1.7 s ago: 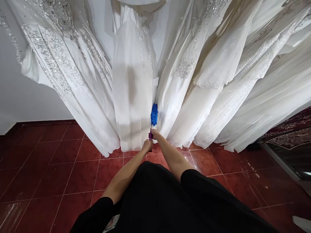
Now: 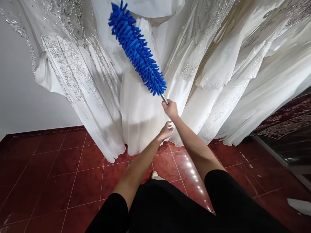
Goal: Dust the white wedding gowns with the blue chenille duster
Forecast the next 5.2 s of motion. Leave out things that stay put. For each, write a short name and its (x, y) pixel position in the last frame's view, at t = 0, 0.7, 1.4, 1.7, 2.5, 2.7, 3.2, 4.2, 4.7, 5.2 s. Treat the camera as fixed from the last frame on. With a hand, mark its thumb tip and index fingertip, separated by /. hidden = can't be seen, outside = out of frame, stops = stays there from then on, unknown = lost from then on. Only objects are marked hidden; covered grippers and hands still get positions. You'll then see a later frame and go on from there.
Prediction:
blue chenille duster with purple handle: (148, 71) (144, 114) (158, 107) (160, 122) (164, 100) (160, 114) (158, 139) (116, 67) (112, 64) (107, 61)
right hand: (163, 103)/(165, 106) (167, 119)/(168, 117) (183, 115)/(184, 116) (182, 125)/(184, 126) (192, 115)/(193, 118) (187, 121)/(187, 123) (182, 139)/(182, 140) (114, 100)/(114, 107) unknown

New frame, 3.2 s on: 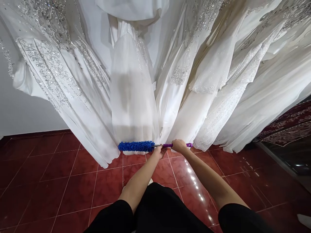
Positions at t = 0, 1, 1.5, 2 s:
blue chenille duster with purple handle: (148, 146) (96, 71) (91, 68) (85, 66)
right hand: (173, 147)/(174, 147) (95, 106)/(95, 112) unknown

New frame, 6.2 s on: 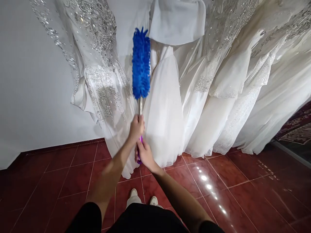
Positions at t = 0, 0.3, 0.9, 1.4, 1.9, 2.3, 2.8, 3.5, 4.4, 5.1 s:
blue chenille duster with purple handle: (141, 88) (94, 38) (115, 68) (116, 54) (117, 82) (105, 76) (118, 98) (117, 90) (121, 116) (125, 96)
left hand: (142, 115)/(142, 120) (107, 70)/(107, 78) (120, 88)/(119, 93) (124, 74)/(123, 79) (124, 94)/(123, 98) (114, 90)/(112, 94) unknown
right hand: (136, 139)/(138, 145) (102, 102)/(107, 112) (110, 108)/(112, 116) (115, 95)/(117, 104) (118, 110)/(119, 119) (101, 109)/(99, 122) (113, 124)/(113, 132) (115, 97)/(115, 100) (121, 119)/(119, 122) (126, 107)/(123, 112)

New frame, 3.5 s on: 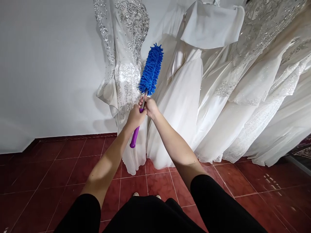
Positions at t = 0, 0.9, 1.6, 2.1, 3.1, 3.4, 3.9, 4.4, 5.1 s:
blue chenille duster with purple handle: (147, 86) (143, 112) (148, 93) (152, 118) (151, 123) (146, 97) (143, 133) (145, 122) (141, 138)
left hand: (146, 111)/(142, 110) (136, 140)/(136, 145) (148, 119)/(148, 124) (148, 142)/(148, 147) (144, 158)/(145, 161) (141, 149)/(141, 151) (134, 166)/(135, 169) (131, 165)/(133, 168) (131, 174)/(132, 177)
right hand: (143, 93)/(143, 96) (141, 115)/(140, 117) (147, 104)/(144, 108) (149, 129)/(148, 132) unknown

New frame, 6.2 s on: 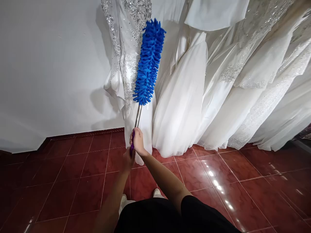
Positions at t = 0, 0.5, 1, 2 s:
blue chenille duster with purple handle: (144, 91) (134, 109) (133, 127) (130, 147)
left hand: (134, 149)/(134, 149) (107, 151)/(108, 150) (103, 162)/(104, 163) (109, 172)/(108, 174)

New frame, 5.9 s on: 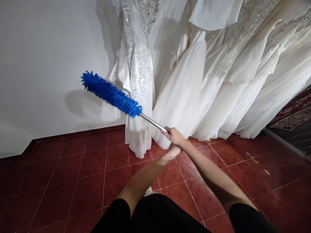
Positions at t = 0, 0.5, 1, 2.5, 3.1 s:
blue chenille duster with purple handle: (130, 107) (141, 102) (140, 111) (128, 134) (88, 21)
right hand: (161, 131)/(166, 135) (168, 116)/(173, 119) (172, 121)/(176, 121) (156, 151)/(158, 153) (100, 85)/(110, 88)

